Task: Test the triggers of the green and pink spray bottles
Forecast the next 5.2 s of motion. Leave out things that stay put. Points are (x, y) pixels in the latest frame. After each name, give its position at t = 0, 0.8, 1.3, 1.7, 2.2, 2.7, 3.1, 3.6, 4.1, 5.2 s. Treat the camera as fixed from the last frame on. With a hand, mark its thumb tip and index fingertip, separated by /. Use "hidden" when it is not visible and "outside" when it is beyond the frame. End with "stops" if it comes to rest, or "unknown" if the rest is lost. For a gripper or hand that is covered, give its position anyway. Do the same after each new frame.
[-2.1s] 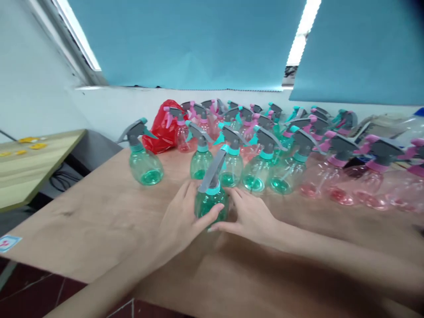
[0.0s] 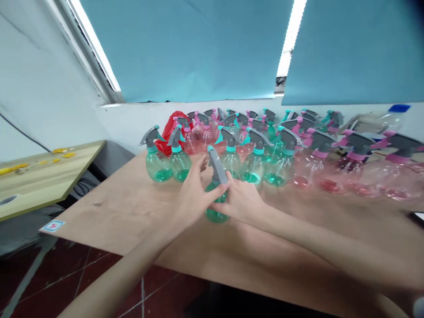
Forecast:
green spray bottle with grey and teal trigger: (217, 194) (278, 191) (283, 189) stops
left hand: (227, 183)/(210, 158) (288, 173)/(293, 163) (292, 176)/(299, 168) (294, 176)/(296, 172) (295, 177)/(302, 164) (294, 175)/(300, 163) (294, 176)/(299, 163) (292, 176)/(302, 161) (291, 173)/(298, 167) (293, 175)/(297, 159)
right hand: (208, 200)/(217, 183) (296, 210)/(289, 203) (304, 205)/(293, 194) (306, 205)/(294, 192) (308, 206)/(295, 193) stops

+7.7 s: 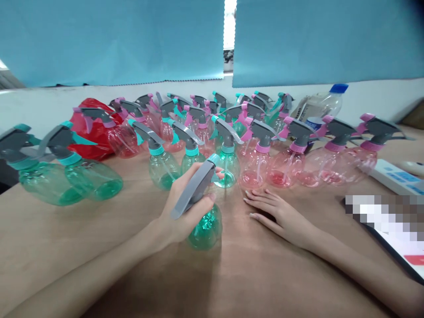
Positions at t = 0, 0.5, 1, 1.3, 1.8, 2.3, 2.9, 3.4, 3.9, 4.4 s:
left hand: (214, 198)/(221, 177) (216, 194)/(221, 175) (216, 193)/(220, 174) (216, 194)/(219, 176) (213, 192)/(216, 187) (212, 194)/(216, 191) (219, 198)/(222, 177) (217, 201)/(223, 173) (216, 204)/(224, 170) (215, 203)/(223, 169)

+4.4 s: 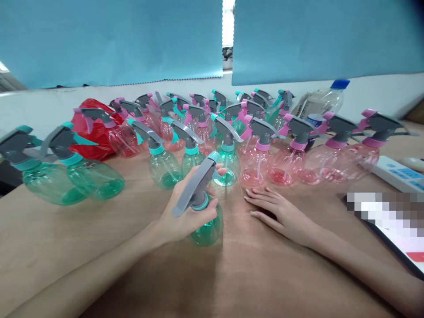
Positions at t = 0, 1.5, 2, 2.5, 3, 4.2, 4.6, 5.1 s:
green spray bottle with grey and teal trigger: (202, 212) (206, 212) (204, 213) (128, 203) (127, 177) (126, 168) stops
green spray bottle with grey and teal trigger: (163, 163) (163, 163) (163, 163) (163, 163) (163, 163) (161, 203) (194, 209) (197, 203)
left hand: (215, 201)/(222, 167) (222, 199)/(223, 166) (216, 219)/(212, 185) (126, 202)/(126, 185) (125, 170)/(119, 169) (162, 193)/(145, 156) (198, 186)/(202, 166) (205, 181)/(214, 167)
right hand: (254, 214)/(243, 200) (254, 215)/(243, 201) (248, 208)/(241, 202) (180, 184)/(182, 177) (148, 173)/(168, 151) (147, 214)/(161, 185) (171, 228)/(197, 194) (234, 228)/(229, 200)

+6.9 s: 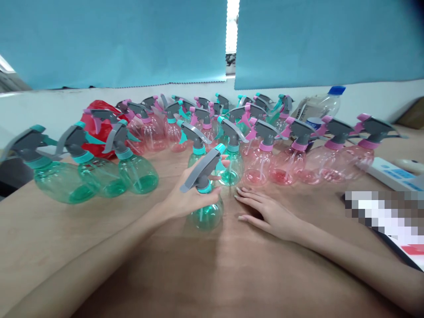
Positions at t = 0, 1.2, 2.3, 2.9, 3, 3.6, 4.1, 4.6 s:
left hand: (222, 188)/(228, 158) (221, 185)/(232, 170) (222, 184)/(227, 180) (220, 184)/(223, 175) (220, 184)/(224, 174) (222, 185)/(230, 170) (220, 184)/(226, 162) (220, 184)/(225, 177)

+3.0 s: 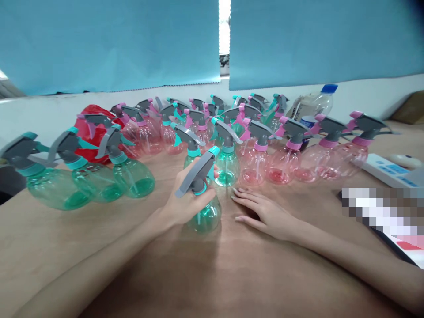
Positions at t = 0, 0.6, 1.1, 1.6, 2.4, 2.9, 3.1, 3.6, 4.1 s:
left hand: (214, 186)/(218, 176) (217, 187)/(224, 171) (215, 186)/(220, 163) (215, 186)/(219, 179) (211, 186)/(217, 168) (212, 186)/(216, 174) (212, 186)/(219, 172) (213, 187)/(223, 160) (215, 188)/(223, 163)

